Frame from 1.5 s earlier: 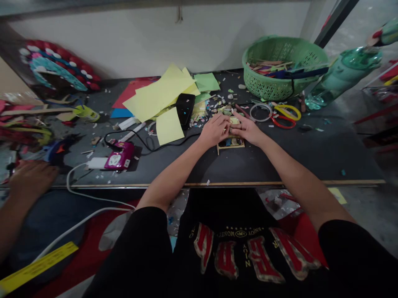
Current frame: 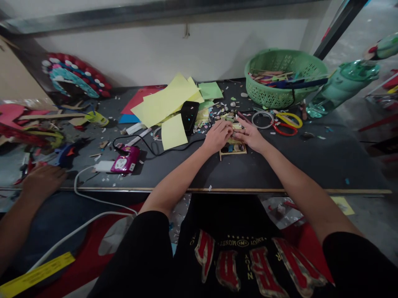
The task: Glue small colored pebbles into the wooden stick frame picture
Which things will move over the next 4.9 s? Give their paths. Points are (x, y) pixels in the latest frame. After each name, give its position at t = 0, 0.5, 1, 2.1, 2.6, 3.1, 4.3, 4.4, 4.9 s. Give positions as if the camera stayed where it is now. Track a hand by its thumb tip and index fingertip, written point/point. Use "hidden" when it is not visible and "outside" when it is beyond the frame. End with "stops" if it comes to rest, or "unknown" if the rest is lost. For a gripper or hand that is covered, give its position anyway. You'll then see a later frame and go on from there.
left hand: (232, 132)/(231, 133) (231, 134)/(231, 135) (232, 132)/(232, 132) (232, 130)/(233, 127) (237, 137)/(237, 128) (233, 133)/(233, 125) stops
right hand: (234, 134)/(235, 117) (234, 135)/(235, 117) (235, 134)/(235, 116) (237, 131)/(235, 115) (238, 130)/(234, 116) (242, 123)/(240, 120) (234, 130)/(235, 132) stops

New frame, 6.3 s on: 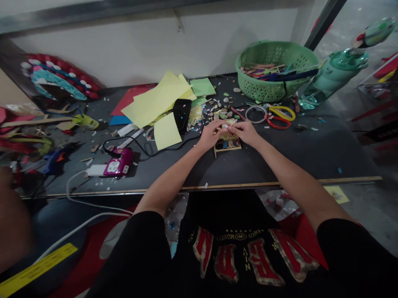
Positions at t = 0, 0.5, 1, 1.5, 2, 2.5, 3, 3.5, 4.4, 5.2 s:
right hand: (227, 129)/(230, 136) (229, 127)/(229, 123) (229, 128)/(229, 123) (225, 132)/(226, 122) (224, 132)/(225, 121) (223, 132)/(225, 123) (223, 132)/(226, 124) (224, 132)/(227, 124) (222, 133)/(226, 121) (228, 126)/(233, 120)

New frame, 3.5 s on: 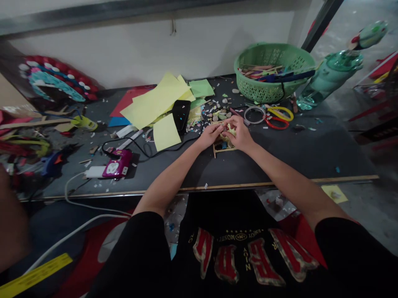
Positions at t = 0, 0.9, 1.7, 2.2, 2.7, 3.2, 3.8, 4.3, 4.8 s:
right hand: (223, 133)/(226, 124) (221, 133)/(225, 122) (227, 127)/(232, 120) (227, 129)/(229, 126) (227, 129)/(228, 129) (240, 119)/(237, 118) (231, 123)/(233, 125) (229, 125)/(231, 127) (244, 111)/(242, 116)

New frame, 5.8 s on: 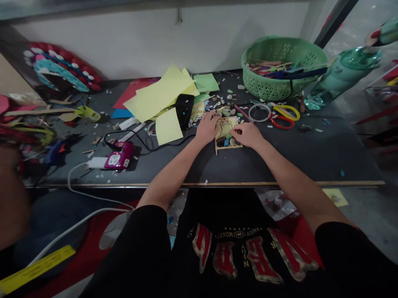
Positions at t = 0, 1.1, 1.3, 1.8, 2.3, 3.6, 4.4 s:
right hand: (231, 132)/(233, 137) (227, 136)/(232, 137) (227, 137)/(233, 137) (229, 130)/(234, 134) (255, 111)/(252, 112) (247, 118)/(244, 118) (247, 119)/(244, 119)

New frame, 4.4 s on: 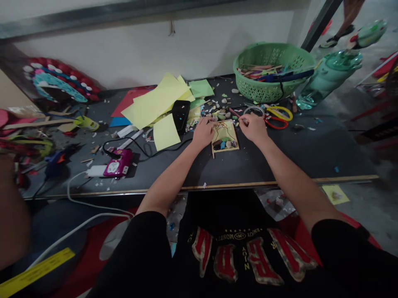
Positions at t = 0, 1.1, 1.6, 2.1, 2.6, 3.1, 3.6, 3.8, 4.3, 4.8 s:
white tape roll: (254, 113) (251, 104) (248, 111) (228, 118) (229, 119) (228, 125) (229, 123) (255, 109) (248, 117) (253, 116)
left hand: (211, 129)/(217, 126) (212, 128)/(214, 114) (221, 136)/(230, 139) (224, 127)/(221, 112) (226, 130)/(227, 124) (226, 128)/(225, 127) (228, 134)/(226, 135) (222, 125)/(223, 124) (202, 113)/(200, 111) (199, 112)/(196, 109)
right hand: (241, 121)/(239, 122) (251, 112)/(249, 111) (247, 115)/(247, 107) (228, 128)/(224, 124) (230, 123)/(226, 122) (229, 129)/(225, 129) (236, 123)/(234, 127) (251, 115)/(248, 117) (243, 121)/(240, 119) (228, 116)/(224, 111)

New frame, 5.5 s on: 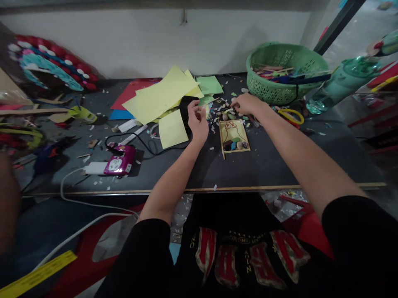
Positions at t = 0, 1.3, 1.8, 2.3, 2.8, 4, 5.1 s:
small pale pebble: hidden (242, 117) (235, 124) (233, 120) stops
left hand: (204, 109)/(199, 102) (229, 120)/(230, 117) (232, 122)/(233, 119) (228, 119)/(226, 120) (229, 121)/(226, 109) (230, 124)/(230, 123) (227, 120)/(227, 119)
right hand: (234, 113)/(231, 109) (240, 117)/(241, 109) (233, 123)/(231, 120) (234, 119)/(230, 118) (239, 113)/(233, 115) (232, 122)/(227, 121) (234, 118)/(229, 120)

